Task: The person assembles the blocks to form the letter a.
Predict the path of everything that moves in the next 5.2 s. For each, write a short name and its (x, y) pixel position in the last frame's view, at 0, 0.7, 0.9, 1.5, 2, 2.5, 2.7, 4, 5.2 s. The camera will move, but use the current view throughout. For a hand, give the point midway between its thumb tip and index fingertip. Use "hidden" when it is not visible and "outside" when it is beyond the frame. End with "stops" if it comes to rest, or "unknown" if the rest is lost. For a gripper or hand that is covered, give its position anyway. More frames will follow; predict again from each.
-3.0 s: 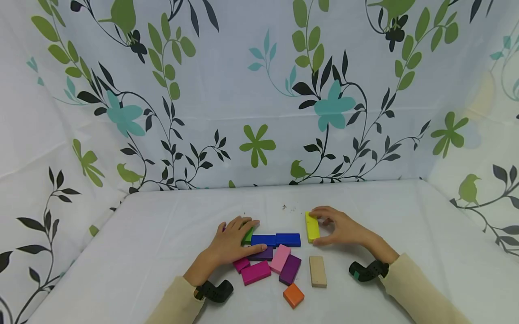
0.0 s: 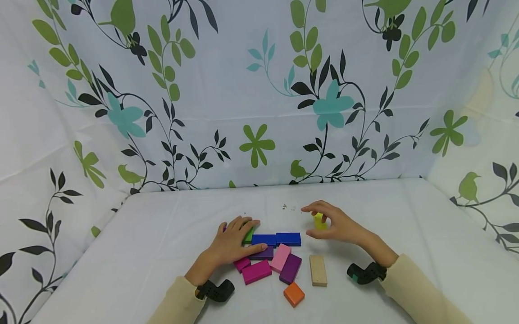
blue rectangular block: (289, 238) (289, 238) (289, 238) (288, 238) (289, 237) (291, 232) (292, 229) (298, 209) (301, 208)
right hand: (300, 221) (292, 233) (291, 238) (287, 239) (287, 238) (290, 233) (291, 230) (296, 210) (299, 208)

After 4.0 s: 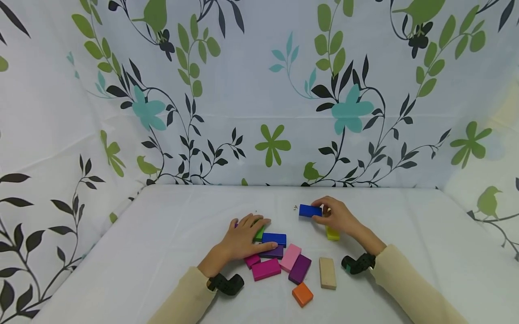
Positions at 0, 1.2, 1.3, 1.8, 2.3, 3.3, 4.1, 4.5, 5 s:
right hand: (308, 212) (311, 210) (311, 210) (311, 210) (310, 210) (312, 213) (310, 224) (309, 234) (312, 248)

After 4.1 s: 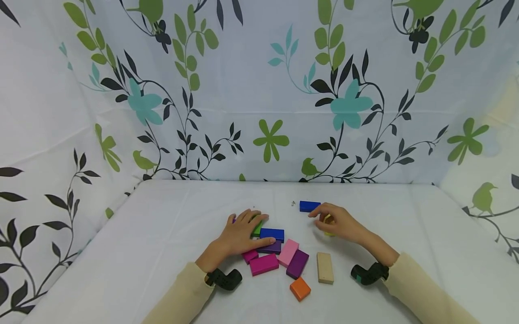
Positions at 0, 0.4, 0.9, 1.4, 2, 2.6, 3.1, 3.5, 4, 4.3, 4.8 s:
plain wooden block: (325, 267) (325, 267) (325, 267) (325, 267) (325, 268) (324, 267) (323, 261) (319, 252) (311, 237) (308, 232) (302, 223)
right hand: (308, 220) (307, 230) (310, 243) (314, 253) (319, 262) (320, 265) (319, 260) (316, 251) (308, 237) (304, 232) (298, 223)

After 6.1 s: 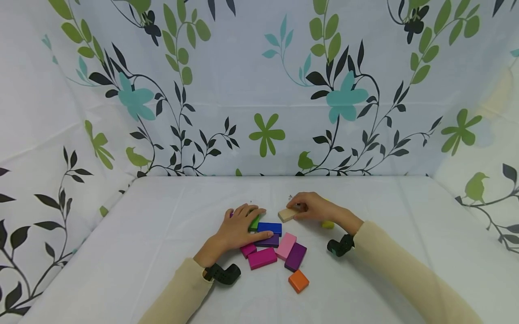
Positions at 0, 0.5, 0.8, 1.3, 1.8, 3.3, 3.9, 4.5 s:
right hand: (286, 213) (285, 208) (286, 207) (285, 205) (285, 205) (289, 214) (288, 226) (291, 238)

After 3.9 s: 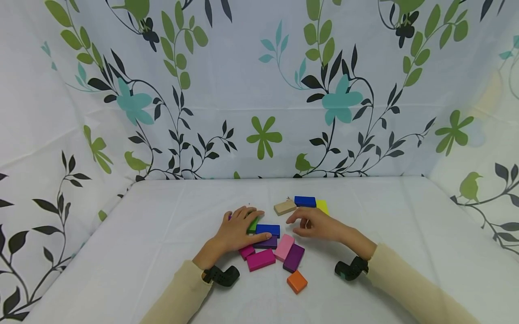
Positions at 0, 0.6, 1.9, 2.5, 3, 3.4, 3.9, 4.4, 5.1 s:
small orange block: (297, 282) (297, 282) (297, 282) (296, 284) (298, 286) (301, 288) (309, 274) (318, 255) (327, 239)
right hand: (286, 227) (289, 239) (290, 274) (290, 286) (292, 286) (295, 289) (303, 275) (313, 255) (322, 239)

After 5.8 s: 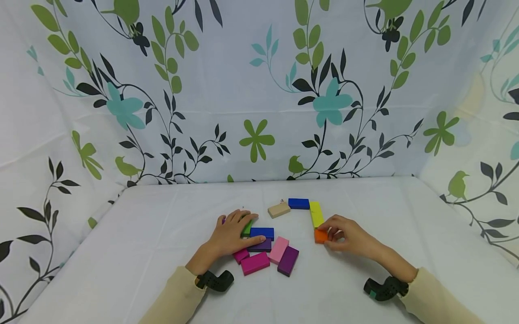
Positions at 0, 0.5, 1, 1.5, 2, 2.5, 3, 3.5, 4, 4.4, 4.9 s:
purple rectangular block: (288, 261) (288, 261) (288, 261) (288, 261) (288, 261) (288, 261) (287, 262) (288, 262) (291, 266) (292, 266) (297, 256)
right hand: (318, 237) (319, 236) (318, 236) (318, 236) (309, 242) (298, 252) (288, 258) (285, 260) (289, 263) (288, 267) (293, 255)

